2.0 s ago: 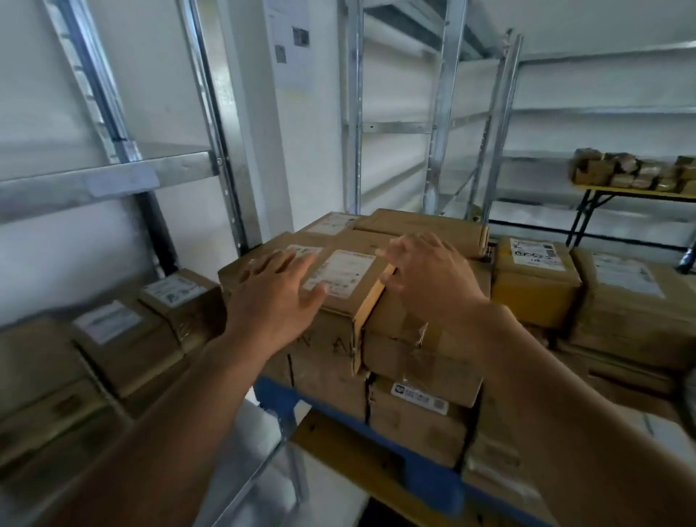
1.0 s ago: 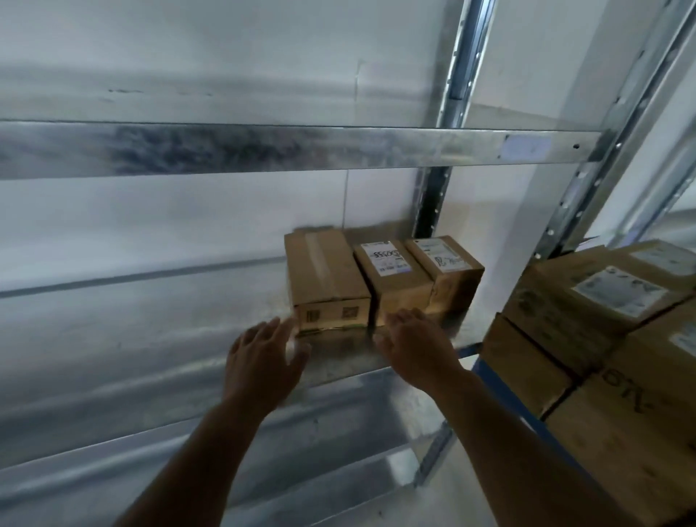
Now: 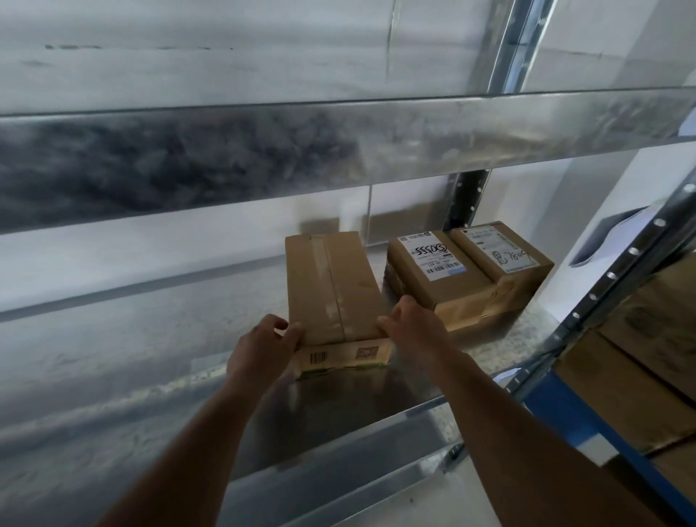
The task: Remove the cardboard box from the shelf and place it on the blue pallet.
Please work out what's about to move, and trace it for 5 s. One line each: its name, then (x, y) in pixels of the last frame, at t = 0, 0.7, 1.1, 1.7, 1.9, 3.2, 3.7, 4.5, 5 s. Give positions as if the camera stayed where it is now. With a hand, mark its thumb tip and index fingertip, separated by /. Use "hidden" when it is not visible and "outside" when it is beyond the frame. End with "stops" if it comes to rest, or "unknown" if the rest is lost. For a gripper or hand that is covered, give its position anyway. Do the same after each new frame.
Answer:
long taped cardboard box: (336, 301) (341, 298) (386, 376) outside outside hidden hidden hidden hidden
left hand: (299, 320)/(288, 323) (305, 382)/(296, 322) (346, 520)/(334, 432) outside unknown
right hand: (379, 314)/(388, 316) (395, 373)/(396, 320) (472, 509)/(473, 426) outside unknown

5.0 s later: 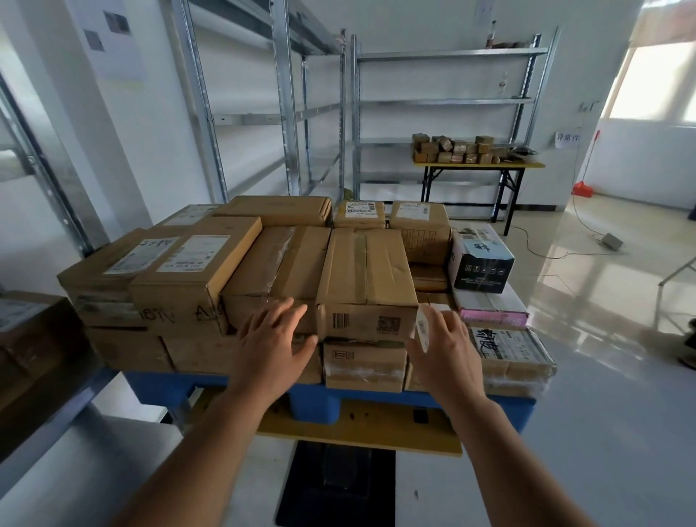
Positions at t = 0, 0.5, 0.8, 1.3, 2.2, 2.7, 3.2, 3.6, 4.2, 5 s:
small cardboard box with label marked 0555: (24, 335) (24, 335) (24, 335) (24, 335) (24, 335) outside outside outside (123, 443) (424, 234)
left hand: (314, 333)/(303, 299) (258, 462)/(230, 423) outside/(103, 507) outside outside outside outside outside outside/(61, 494) (404, 300)/(380, 242)
right hand: (407, 326)/(419, 306) (324, 430)/(326, 406) (225, 483)/(226, 452) (48, 458)/(69, 441) outside/(3, 350) outside outside (15, 422)/outside (197, 468)/(186, 393) (480, 291)/(482, 239)

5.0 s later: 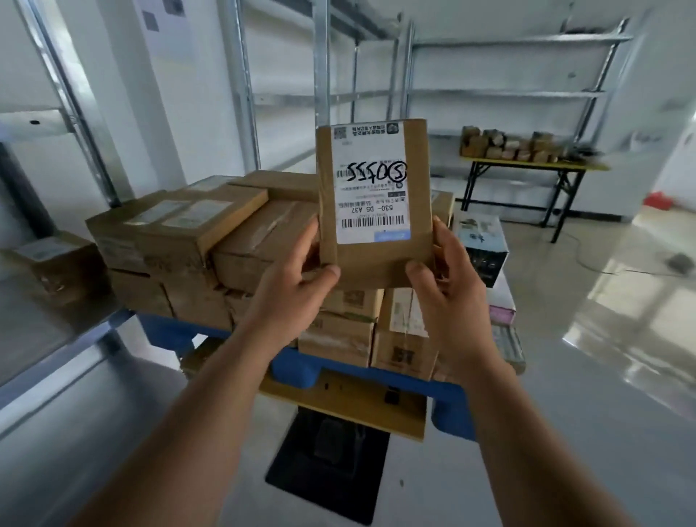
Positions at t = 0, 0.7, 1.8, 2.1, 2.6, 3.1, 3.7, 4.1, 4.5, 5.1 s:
small cardboard box with label marked 0555: (375, 204) (430, 266) (424, 280) (422, 270) stops
small cardboard box with label marked 7809: (57, 266) (57, 266) (57, 266) (57, 266) (57, 266) (57, 266) (57, 266) (54, 262) (63, 269) (35, 278)
left hand: (340, 262)/(325, 206) (405, 260)/(397, 237) (392, 272)/(389, 245) (341, 310)/(331, 279) (224, 366)/(206, 333) outside outside (9, 272)/outside (17, 257)/(26, 261) outside
right hand: (413, 263)/(430, 214) (460, 274)/(467, 260) (456, 268)/(474, 255) (393, 301)/(397, 287) (256, 349)/(259, 334) (50, 356)/(65, 329) (18, 309)/(41, 288) (52, 247)/(82, 231) (69, 246)/(83, 250) (46, 277)/(43, 259)

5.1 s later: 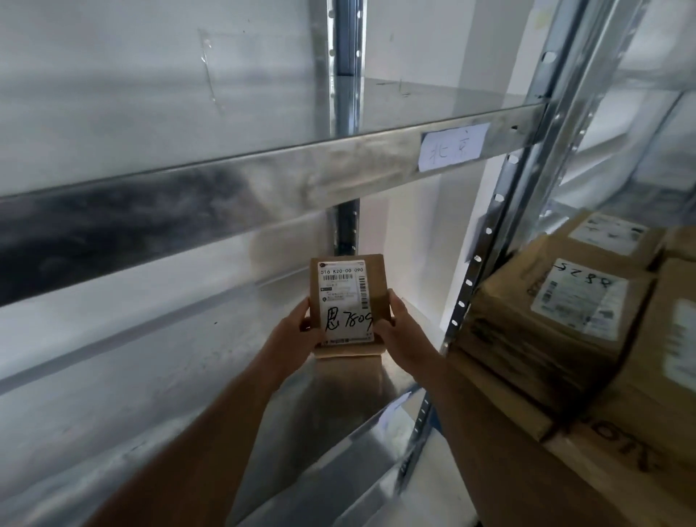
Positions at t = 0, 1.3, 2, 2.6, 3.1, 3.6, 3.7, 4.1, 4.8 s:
small cardboard box with label marked 7809: (349, 303) outside hidden hidden hidden hidden hidden hidden hidden

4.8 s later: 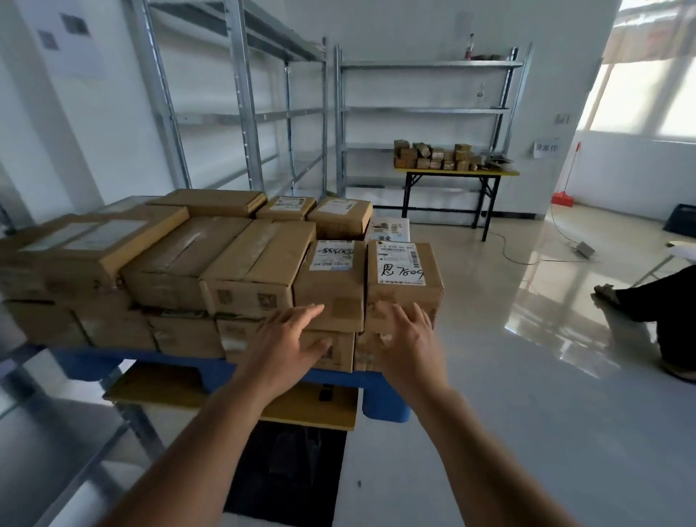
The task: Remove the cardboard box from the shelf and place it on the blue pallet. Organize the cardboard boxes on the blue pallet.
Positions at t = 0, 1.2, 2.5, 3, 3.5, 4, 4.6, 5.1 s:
small cardboard box with label marked 7809: (402, 283) (402, 283) (399, 283) (398, 284) (387, 285) (418, 276) (424, 275) (424, 275)
left hand: (332, 334)/(322, 294) (222, 289)/(222, 257) (396, 282)/(381, 265) (397, 276)/(380, 258) (397, 278)/(374, 263) (446, 262)/(409, 246) (437, 225)/(407, 209) (416, 224)/(385, 216)
right hand: (371, 325)/(377, 304) (288, 292)/(298, 266) (431, 288)/(422, 277) (439, 260)/(421, 288) (426, 272)/(408, 291) (445, 266)/(439, 284) (439, 239)/(446, 245) (414, 223)/(407, 221)

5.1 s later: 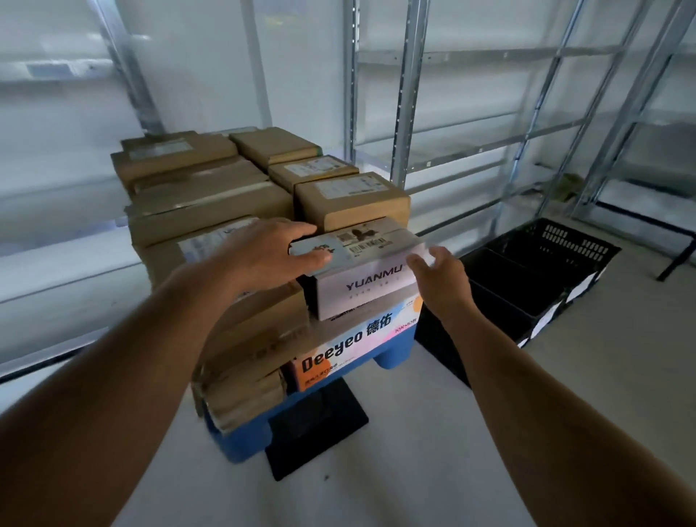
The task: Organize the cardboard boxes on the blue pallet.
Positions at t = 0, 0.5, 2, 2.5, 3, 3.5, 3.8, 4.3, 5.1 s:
left hand: (327, 251)/(313, 219) (325, 283)/(308, 251) (240, 336)/(194, 312) (241, 414)/(192, 398) (248, 405)/(222, 390) (215, 432)/(196, 400) (146, 391)/(139, 378) (170, 284)/(136, 281) (324, 204)/(325, 211)
right hand: (411, 253)/(427, 246) (412, 247)/(406, 255) (424, 272)/(418, 270) (406, 314)/(401, 295) (397, 318)/(398, 303) (405, 320)/(405, 297) (419, 287)/(417, 270) (429, 228)/(422, 217) (404, 187)/(400, 201)

